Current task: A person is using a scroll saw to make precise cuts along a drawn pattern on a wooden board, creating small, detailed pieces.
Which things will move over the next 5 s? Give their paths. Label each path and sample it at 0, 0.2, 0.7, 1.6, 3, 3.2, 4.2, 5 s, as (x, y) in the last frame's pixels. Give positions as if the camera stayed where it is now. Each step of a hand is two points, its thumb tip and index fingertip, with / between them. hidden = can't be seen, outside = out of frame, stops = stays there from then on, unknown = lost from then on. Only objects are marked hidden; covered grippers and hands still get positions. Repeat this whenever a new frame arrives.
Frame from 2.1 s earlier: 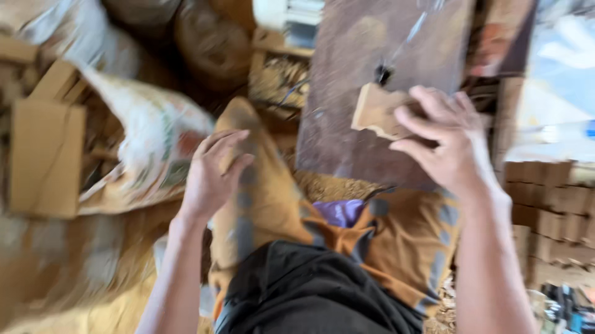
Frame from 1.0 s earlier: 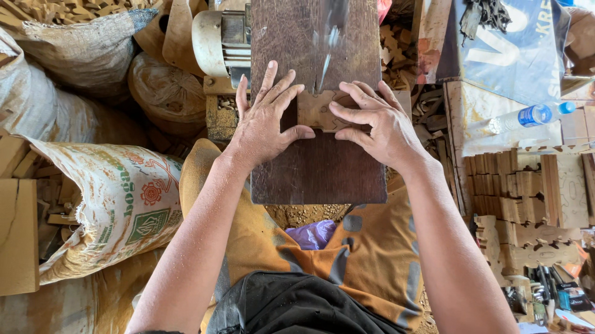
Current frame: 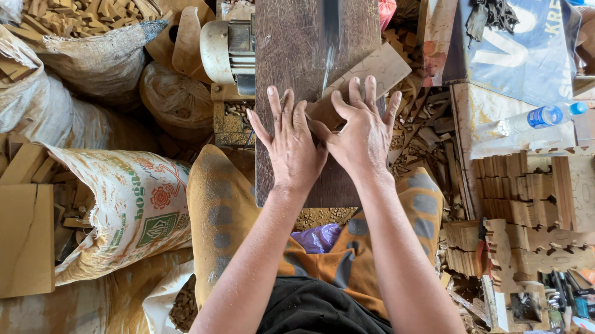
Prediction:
wooden board with drawn pattern: (357, 91) (354, 84) (343, 69) (330, 66) (272, 66) (252, 93) (295, 117) (293, 127)
left hand: (320, 137)/(304, 105) (328, 142)/(306, 105) (315, 77)/(303, 48) (323, 87)/(298, 20) (278, 95)/(273, 48) (255, 127)/(240, 82) (287, 141)/(269, 93) (279, 165)/(262, 111)
right hand: (311, 124)/(333, 90) (317, 125)/(331, 89) (332, 127)/(326, 88) (311, 113)/(346, 75) (342, 86)/(353, 55) (371, 118)/(380, 95) (320, 137)/(331, 110) (337, 135)/(332, 101)

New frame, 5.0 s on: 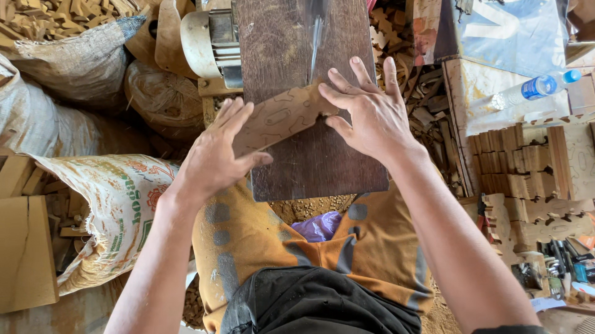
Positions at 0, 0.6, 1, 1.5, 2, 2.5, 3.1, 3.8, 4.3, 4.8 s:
wooden board with drawn pattern: (284, 117) (313, 134) (331, 129) (351, 118) (343, 90) (340, 78) (333, 135) (318, 113) (319, 108) (320, 107)
left hand: (272, 157)/(250, 102) (300, 191)/(295, 163) (340, 184)/(328, 166) (297, 75)/(292, 68) (302, 79)/(299, 86) (297, 78)/(295, 85) (288, 142)/(264, 112) (310, 138)/(281, 92) (309, 132)/(282, 87) (309, 131)/(282, 87)
right hand: (329, 122)/(321, 87) (337, 113)/(314, 78) (295, 131)/(312, 75) (315, 126)/(302, 71) (329, 105)/(341, 69) (331, 101)/(334, 61) (327, 160)/(325, 127) (323, 137)/(345, 86) stops

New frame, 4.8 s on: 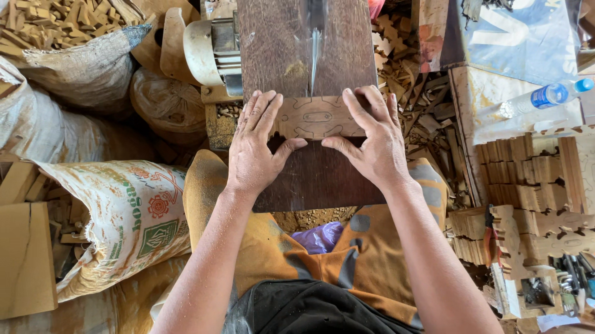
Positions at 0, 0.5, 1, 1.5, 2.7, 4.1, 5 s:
wooden board with drawn pattern: (319, 117) (316, 117) (314, 117) (324, 110) (328, 98) (326, 98) (329, 91)
left hand: (307, 142)/(280, 97) (302, 141)/(283, 90) (295, 139)/(282, 89) (281, 153)/(286, 121) (310, 144)/(312, 136) (287, 133)/(293, 124) (316, 137)/(306, 122)
right hand: (322, 142)/(345, 92) (317, 142)/(345, 95) (320, 141)/(344, 94) (343, 128)/(333, 73) (321, 78)/(313, 58) (327, 92)/(332, 55) (319, 83)/(314, 48)

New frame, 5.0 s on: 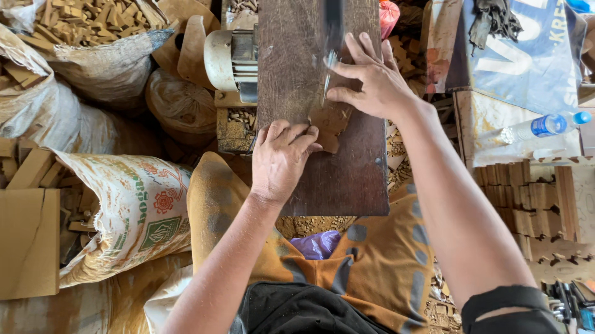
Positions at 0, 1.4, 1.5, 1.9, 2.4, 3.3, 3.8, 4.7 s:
wooden board with drawn pattern: (338, 104) (309, 95) (309, 96) (301, 103) (299, 110) (298, 98) (303, 87) (310, 86)
left hand: (323, 145)/(316, 131) (290, 94)/(290, 79) (288, 102)/(284, 83) (288, 124)/(271, 106) (298, 136)/(272, 124) (286, 115)/(289, 105) (300, 101)/(300, 85) (311, 100)/(301, 82)
right hand: (330, 96)/(327, 63) (332, 131)/(336, 92) (334, 127)/(336, 91) (344, 112)/(325, 85) (343, 101)/(316, 86) (345, 124)/(330, 94) (333, 132)/(342, 98) (335, 128)/(343, 95)

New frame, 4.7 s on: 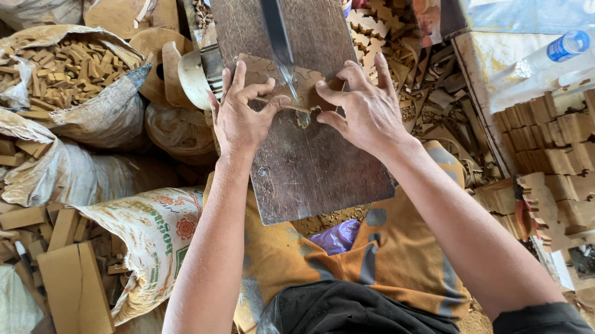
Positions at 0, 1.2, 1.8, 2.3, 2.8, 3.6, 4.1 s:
wooden board with drawn pattern: (284, 85) (359, 145) (318, 166) (304, 150) (303, 138) (301, 136) (299, 135)
left hand: (288, 100)/(275, 83) (230, 164)/(227, 153) (209, 271)/(197, 249) (312, 196)/(279, 161) (305, 181)/(278, 150) (299, 178)/(275, 148) (293, 177)/(273, 143)
right hand: (319, 120)/(319, 85) (399, 186)/(410, 160) (365, 162)/(344, 142) (347, 122)/(325, 110) (344, 111)/(325, 100) (344, 111)/(320, 99) (342, 111)/(317, 100)

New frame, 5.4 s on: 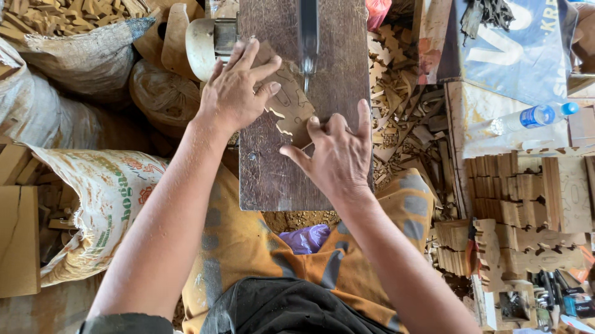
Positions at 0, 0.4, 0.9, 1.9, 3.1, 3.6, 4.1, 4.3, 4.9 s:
wooden board with drawn pattern: (287, 96) (285, 94) (283, 101) (302, 120) (327, 116) (327, 112) (323, 111) stops
left hand: (278, 84)/(280, 59) (276, 80)/(283, 55) (262, 101)/(266, 71) (270, 176)/(269, 158) (349, 170)/(345, 155) (355, 162)/(351, 149) (336, 167)/(336, 156) (329, 168)/(332, 155) (313, 167)/(319, 158)
right hand: (279, 148)/(312, 126) (279, 142)/(307, 127) (306, 141)/(318, 113) (323, 100)/(311, 86) (310, 86)/(286, 80) (309, 83)/(286, 76) (310, 86)/(300, 73) (314, 86)/(302, 68) (315, 94)/(314, 74)

